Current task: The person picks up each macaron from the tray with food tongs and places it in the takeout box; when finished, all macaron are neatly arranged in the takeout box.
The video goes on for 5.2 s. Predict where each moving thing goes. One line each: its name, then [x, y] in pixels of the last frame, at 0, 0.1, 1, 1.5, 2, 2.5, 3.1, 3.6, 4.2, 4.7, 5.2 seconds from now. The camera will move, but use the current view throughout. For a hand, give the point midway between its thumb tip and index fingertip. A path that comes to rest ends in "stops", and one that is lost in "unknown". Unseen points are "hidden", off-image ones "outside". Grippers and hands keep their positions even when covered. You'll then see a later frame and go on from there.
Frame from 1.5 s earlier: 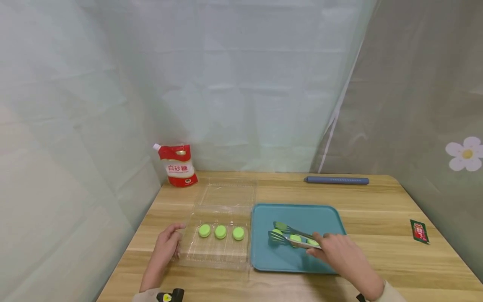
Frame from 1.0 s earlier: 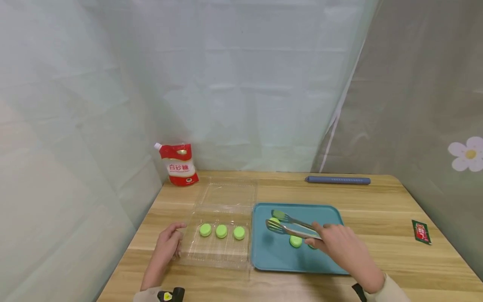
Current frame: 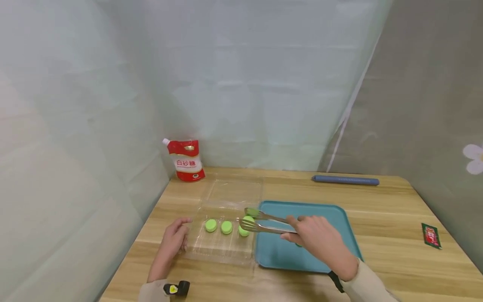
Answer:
metal food tongs: [279, 226] [275, 226] [248, 231] [237, 231] [233, 233] [234, 235] [236, 233] [247, 230] [270, 228] [290, 229] [306, 231]
green macaron: [248, 221] [245, 222] [217, 232] [209, 236] [207, 241] stops
right hand: [278, 235] [275, 235] [246, 238] [238, 240] [233, 242] [232, 243] [235, 242] [246, 239] [268, 235] [287, 237] [305, 241]

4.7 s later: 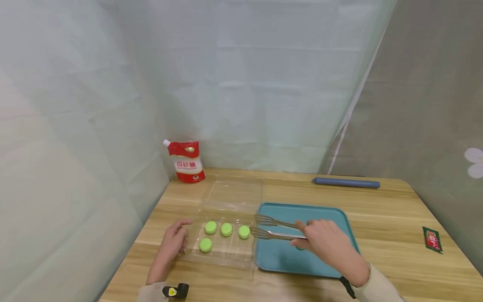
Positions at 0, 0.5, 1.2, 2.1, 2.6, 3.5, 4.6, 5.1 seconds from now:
metal food tongs: [291, 232] [307, 234] [327, 242] [330, 248] [328, 245] [318, 235] [293, 224] [272, 226]
green macaron: [301, 242] [301, 242] [301, 242] [301, 239] [298, 237] [287, 228] [260, 223] [241, 227]
right hand: [288, 240] [305, 244] [327, 251] [330, 257] [328, 255] [320, 247] [295, 235] [274, 235]

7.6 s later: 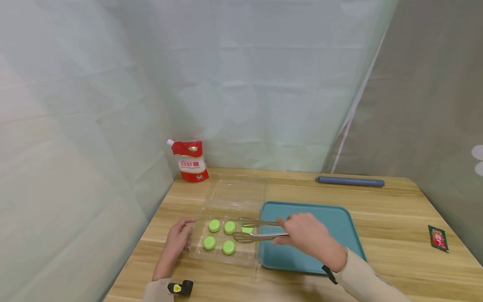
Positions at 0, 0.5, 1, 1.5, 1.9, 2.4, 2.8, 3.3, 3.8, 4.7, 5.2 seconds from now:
metal food tongs: [272, 231] [297, 231] [312, 232] [336, 241] [349, 250] [354, 252] [357, 253] [355, 253] [339, 245] [312, 228] [298, 224]
green macaron: [322, 241] [322, 241] [322, 241] [322, 241] [322, 241] [322, 241] [323, 240] [321, 239] [308, 234] [281, 223] [266, 221]
right hand: [270, 238] [293, 238] [311, 241] [336, 252] [348, 260] [352, 263] [352, 264] [352, 266] [339, 255] [311, 237] [298, 234]

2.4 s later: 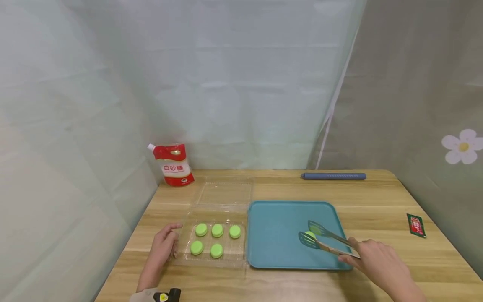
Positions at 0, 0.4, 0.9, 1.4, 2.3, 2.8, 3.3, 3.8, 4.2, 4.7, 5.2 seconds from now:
metal food tongs: [340, 246] [342, 246] [340, 246] [326, 240] [299, 225] [285, 222] [262, 229] [255, 233] [254, 235] [255, 233] [257, 221]
green macaron: [309, 237] [310, 236] [307, 235] [295, 232] [268, 222] [253, 222] [233, 234] [232, 242] [232, 247] stops
right hand: [338, 257] [339, 258] [339, 259] [326, 250] [298, 234] [285, 232] [261, 238] [256, 242] [253, 244] [255, 241] [255, 226]

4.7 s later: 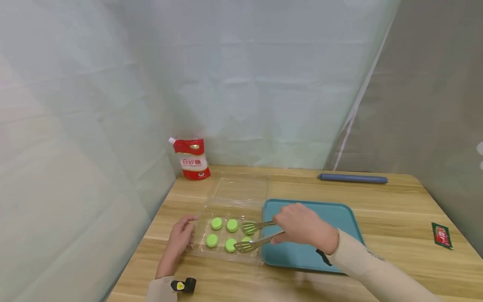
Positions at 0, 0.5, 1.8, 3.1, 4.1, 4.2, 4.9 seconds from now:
metal food tongs: [270, 231] [273, 219] [336, 203] [393, 220] [398, 227] [398, 228] [397, 231]
right hand: [269, 239] [270, 224] [329, 208] [387, 225] [396, 236] [395, 237] [388, 241]

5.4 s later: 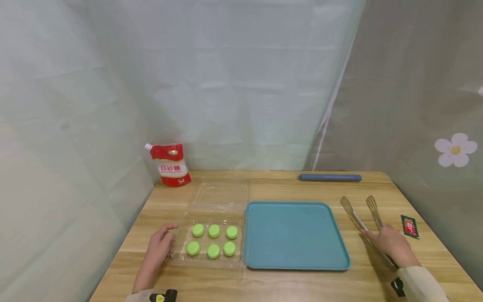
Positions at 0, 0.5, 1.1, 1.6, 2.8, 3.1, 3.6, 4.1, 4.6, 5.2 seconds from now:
clear plastic takeout box lid: [220, 195] [220, 195] [220, 195] [220, 195] [221, 196] [220, 193] [219, 183] [217, 181] [211, 190] [207, 224]
right hand: [366, 236] [361, 221] [315, 193] [290, 187] [241, 202] [241, 197] [241, 195] [241, 194] [239, 201] [237, 222]

